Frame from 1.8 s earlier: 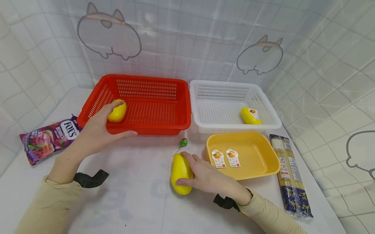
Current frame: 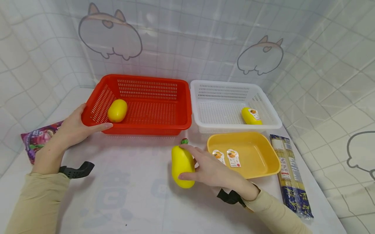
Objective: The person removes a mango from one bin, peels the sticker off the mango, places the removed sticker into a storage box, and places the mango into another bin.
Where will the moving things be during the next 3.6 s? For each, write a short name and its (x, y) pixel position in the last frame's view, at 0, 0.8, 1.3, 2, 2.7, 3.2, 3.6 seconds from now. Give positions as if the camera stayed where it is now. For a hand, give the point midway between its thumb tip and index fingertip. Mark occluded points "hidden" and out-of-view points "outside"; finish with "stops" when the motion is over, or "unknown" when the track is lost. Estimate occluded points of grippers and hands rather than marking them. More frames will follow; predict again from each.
yellow mango: (183, 167) (178, 143) (172, 131) (163, 111) (156, 100) (155, 101) (151, 101)
right hand: (173, 162) (168, 137) (161, 123) (154, 103) (146, 93) (143, 95) (139, 96)

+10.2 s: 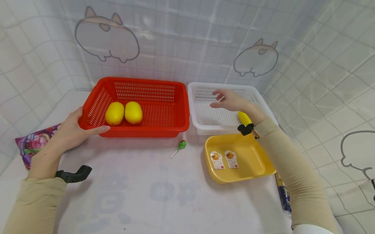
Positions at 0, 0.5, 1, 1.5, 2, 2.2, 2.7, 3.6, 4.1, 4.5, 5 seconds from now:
yellow mango: (247, 118) (247, 118) (247, 118) (247, 118) (247, 118) (246, 118) (246, 118) (245, 116) (246, 113) (247, 110) (245, 109)
white fruit label sticker: (251, 114) (251, 114) (251, 114) (251, 114) (251, 114) hidden hidden hidden hidden (250, 105) (249, 104)
right hand: (207, 100) (220, 99) (228, 102) (236, 105) (236, 111) (235, 113) (236, 115) (235, 112) (238, 107) (239, 103) (238, 102)

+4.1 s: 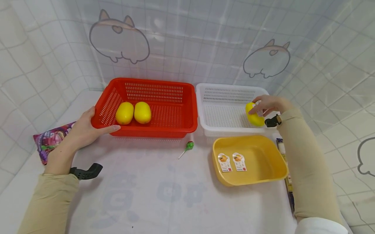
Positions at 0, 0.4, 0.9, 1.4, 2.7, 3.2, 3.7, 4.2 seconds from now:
yellow mango: (255, 114) (256, 111) (254, 110) (250, 110) (238, 117) (233, 122) (223, 134) (210, 149)
white fruit label sticker: hidden (259, 107) (258, 106) (255, 106) (242, 112) (236, 117) (226, 129) (211, 142)
right hand: (247, 109) (248, 105) (247, 103) (243, 102) (229, 110) (224, 114) (213, 125) (197, 142)

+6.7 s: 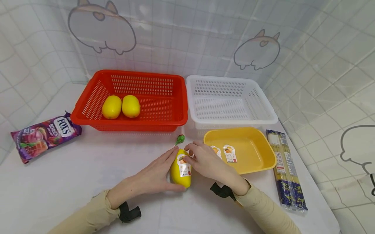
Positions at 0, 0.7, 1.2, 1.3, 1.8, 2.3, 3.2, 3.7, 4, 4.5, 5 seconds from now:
white fruit label sticker: (185, 166) (185, 166) (184, 166) (184, 166) (184, 167) (184, 168) (184, 169) (193, 162) (196, 159) (198, 153) (206, 147)
right hand: (179, 157) (180, 159) (179, 159) (179, 159) (180, 159) (179, 160) (180, 164) (189, 155) (192, 152) (195, 146) (204, 140)

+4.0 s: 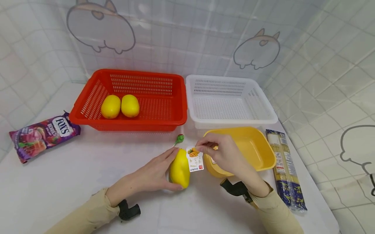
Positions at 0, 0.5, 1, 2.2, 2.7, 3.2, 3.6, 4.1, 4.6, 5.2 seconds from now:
white fruit label sticker: (195, 159) (197, 153) (206, 147) (231, 143) (238, 150) (243, 152) stops
right hand: (191, 152) (195, 146) (203, 140) (228, 136) (235, 144) (239, 147) stops

